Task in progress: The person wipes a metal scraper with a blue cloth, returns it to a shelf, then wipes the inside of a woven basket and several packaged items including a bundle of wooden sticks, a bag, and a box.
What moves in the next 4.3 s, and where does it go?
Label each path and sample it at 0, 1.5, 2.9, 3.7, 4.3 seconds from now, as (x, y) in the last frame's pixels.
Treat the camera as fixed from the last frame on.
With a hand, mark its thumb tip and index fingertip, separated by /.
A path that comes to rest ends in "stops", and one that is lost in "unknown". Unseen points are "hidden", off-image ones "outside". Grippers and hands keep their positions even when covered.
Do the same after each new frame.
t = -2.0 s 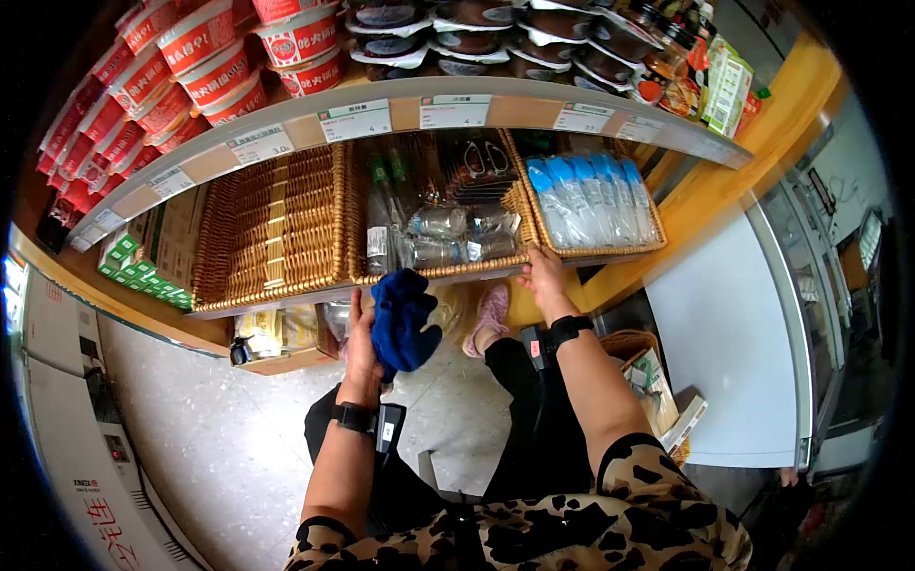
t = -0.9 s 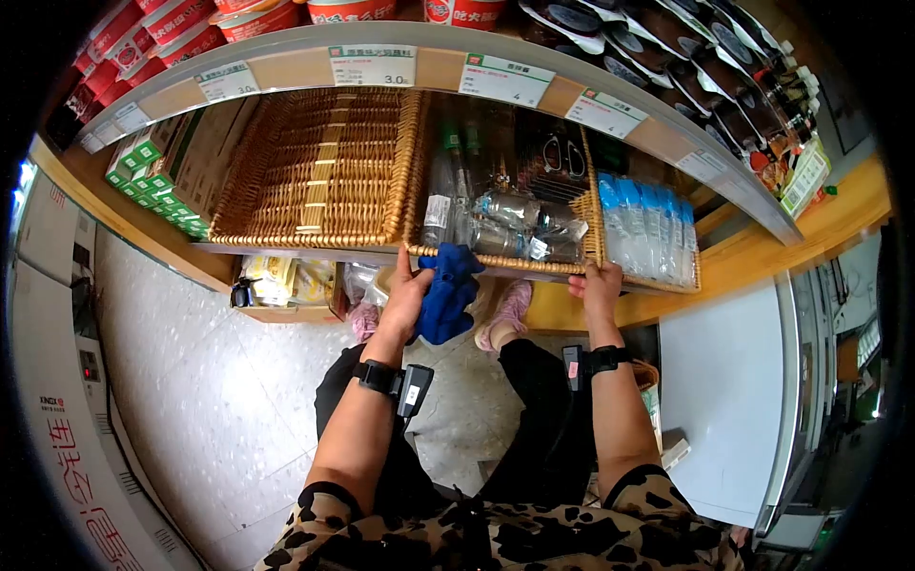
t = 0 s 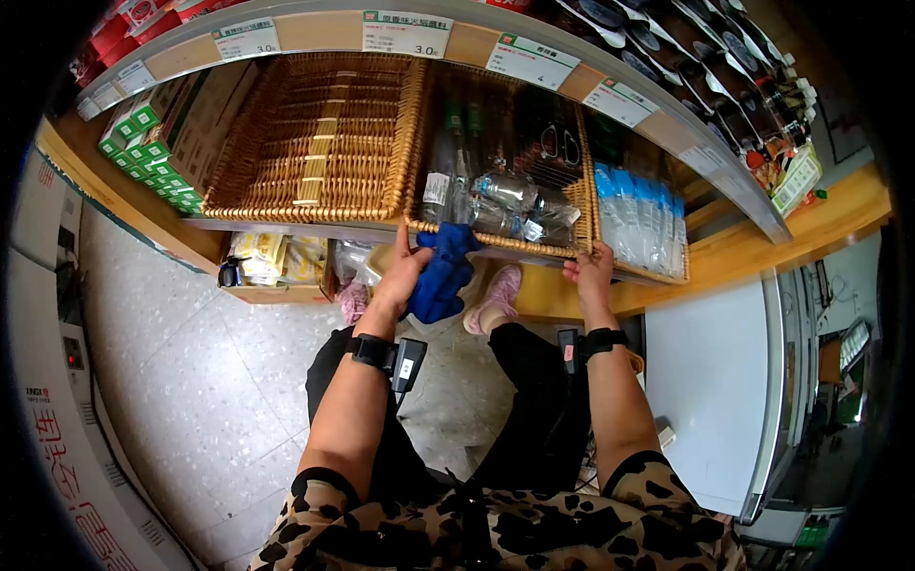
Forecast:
blue cloth: (442, 271) (448, 267) (376, 271) (381, 276) (386, 400)
left hand: (431, 252)/(402, 223) (435, 249)/(409, 220) (359, 244)/(332, 225) (363, 249)/(350, 226) (354, 368)/(390, 354)
right hand: (581, 249)/(592, 243) (587, 235)/(589, 226) (361, 218)/(336, 200) (359, 218)/(344, 197) (712, 389)/(700, 371)

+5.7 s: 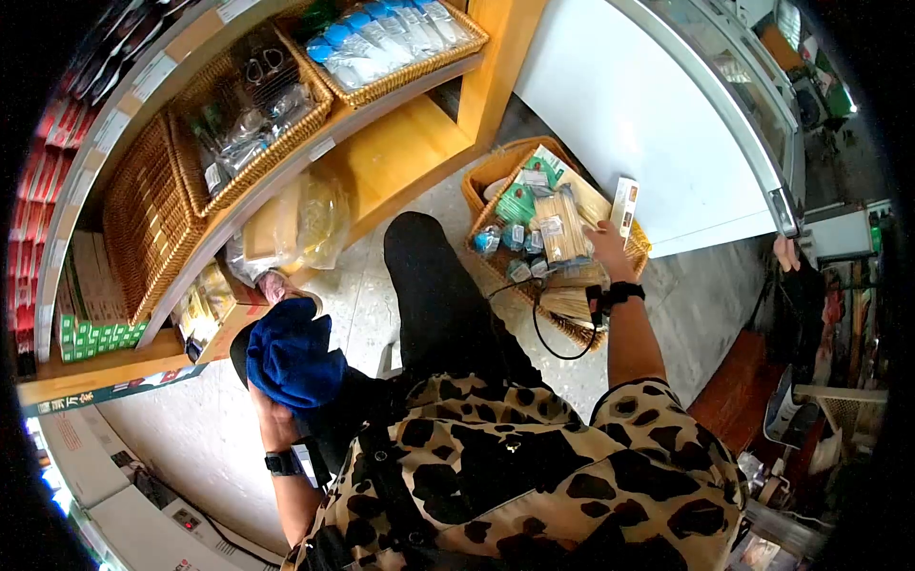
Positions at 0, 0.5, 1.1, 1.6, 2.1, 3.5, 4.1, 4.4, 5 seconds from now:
blue cloth: (295, 354) (300, 320) (310, 300) (311, 311) (301, 324) (289, 354) (287, 312) (286, 290) (288, 245)
pack of bamboo skewers: (560, 226) (556, 222) (571, 226) (575, 208) (319, 258) (290, 308) stops
left hand: (250, 352)/(275, 335) (254, 311)/(278, 299) (274, 285)/(300, 273) (276, 295)/(305, 282) (246, 283)/(275, 264) (259, 303)/(284, 283) (250, 292)/(264, 278) (245, 298)/(273, 279) (247, 297)/(265, 280)
right hand: (583, 227)/(597, 222) (549, 226)/(576, 219) (568, 228)/(578, 223) (585, 205)/(574, 203) (317, 263)/(313, 244) (301, 271)/(309, 239) (287, 279)/(284, 259) (281, 290)/(280, 263) (294, 279)/(286, 262)

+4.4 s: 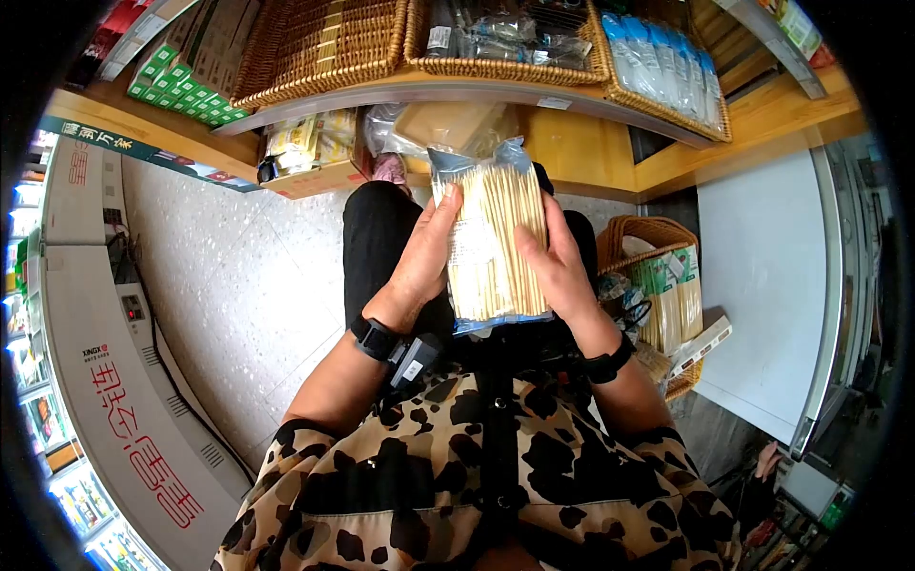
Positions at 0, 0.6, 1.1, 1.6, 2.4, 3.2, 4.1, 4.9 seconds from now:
blue cloth: (507, 219) (541, 182) (536, 178) (534, 178) (477, 198) (499, 148) (471, 284) (505, 244)
pack of bamboo skewers: (492, 240) (492, 240) (491, 241) (485, 240) (466, 263) (455, 211) (427, 179) (488, 297)
left hand: (451, 188)/(483, 191) (459, 190)/(470, 184) (474, 201)/(478, 191) (502, 222)/(475, 196) (442, 187)/(482, 179) (428, 174)/(460, 162) (429, 166)/(419, 141) (497, 287)/(497, 246)
right hand: (522, 223)/(520, 190) (528, 218)/(518, 191) (500, 242)/(519, 194) (493, 250)/(520, 193) (477, 286)/(453, 233) (502, 172)/(490, 157) (512, 196)/(470, 195) (508, 250)/(495, 237)

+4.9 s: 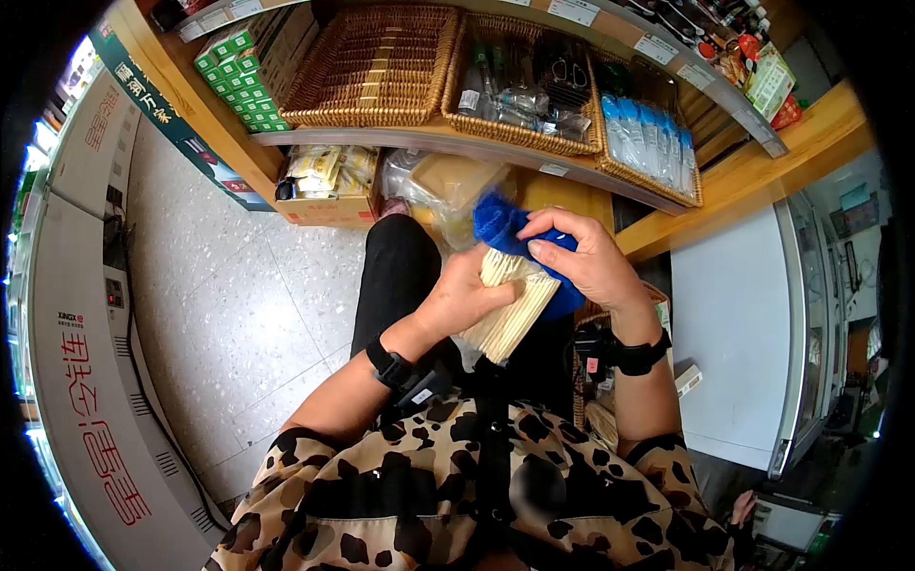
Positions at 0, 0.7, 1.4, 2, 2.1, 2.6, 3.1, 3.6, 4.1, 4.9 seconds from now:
blue cloth: (532, 246) (536, 277) (522, 229) (457, 207) (448, 205) (410, 194) (410, 185) (410, 183) (413, 186) (442, 207)
pack of bamboo skewers: (508, 297) (490, 260) (478, 242) (461, 220) (455, 215) (456, 131) (426, 71) (422, 88) (418, 85) (426, 77)
left hand: (516, 287)/(517, 258) (486, 240)/(497, 224) (470, 205)/(481, 197) (461, 188)/(464, 176) (455, 172)/(459, 160) (394, 147)/(411, 148) (396, 156)/(406, 157) (399, 155)/(405, 156) (402, 158)/(407, 158) (427, 169)/(440, 174)
right hand: (534, 249)/(525, 241) (541, 224)/(510, 213) (510, 166)/(490, 172) (439, 171)/(432, 160) (437, 161)/(432, 155) (451, 74)/(449, 74) (428, 42)/(438, 39) (417, 62)/(431, 53) (410, 57)/(433, 45) (716, 282)/(707, 281)

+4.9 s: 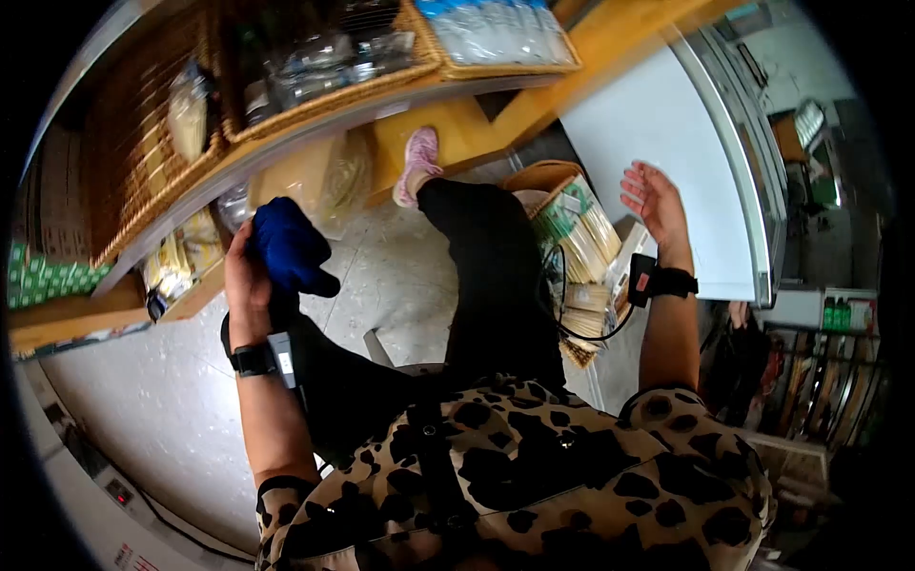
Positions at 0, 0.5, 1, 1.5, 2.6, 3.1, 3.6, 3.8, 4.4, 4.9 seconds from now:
blue cloth: (292, 248) (324, 276) (329, 276) (333, 275) (375, 266) hidden hidden hidden (328, 256) (318, 201)
pack of bamboo skewers: hidden (585, 297) (585, 297) (586, 296) (498, 205) (369, 289) (349, 262) (349, 261) (337, 257) (360, 269)
left hand: (249, 222)/(267, 213) (264, 253)/(287, 243) unknown
right hand: (647, 168)/(634, 165) (621, 299)/(622, 302) (602, 310)/(613, 312) (602, 302)/(608, 304) (569, 169)/(554, 153) (362, 220)/(366, 206) (390, 255)/(373, 226) (392, 262)/(375, 243) (368, 323)/(338, 277) (331, 168)/(332, 161)

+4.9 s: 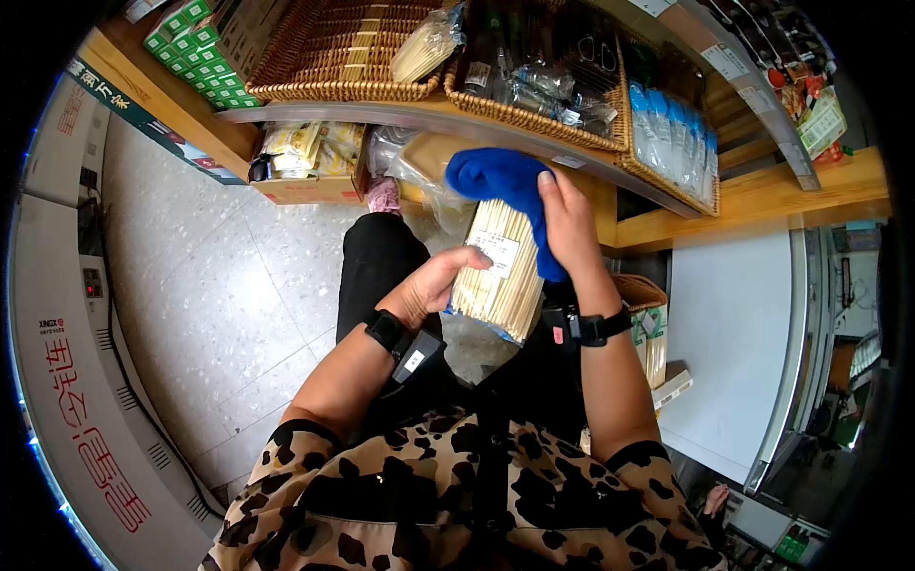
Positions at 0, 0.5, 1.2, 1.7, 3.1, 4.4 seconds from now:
blue cloth: (512, 188) (546, 200) (499, 201) (519, 244) (591, 245) (541, 302)
pack of bamboo skewers: (502, 260) (507, 266) (467, 212) (498, 181) (533, 242) (492, 208)
left hand: (485, 263)/(511, 259) (501, 263)/(513, 257) (476, 202)/(508, 200) (468, 191)/(509, 189) (559, 233)/(562, 212) (477, 182)/(517, 195)
right hand: (545, 173)/(537, 168) (557, 201)/(553, 184) (496, 265)/(506, 222) (538, 274)/(559, 235) (579, 276)/(600, 222) (534, 276)/(534, 246)

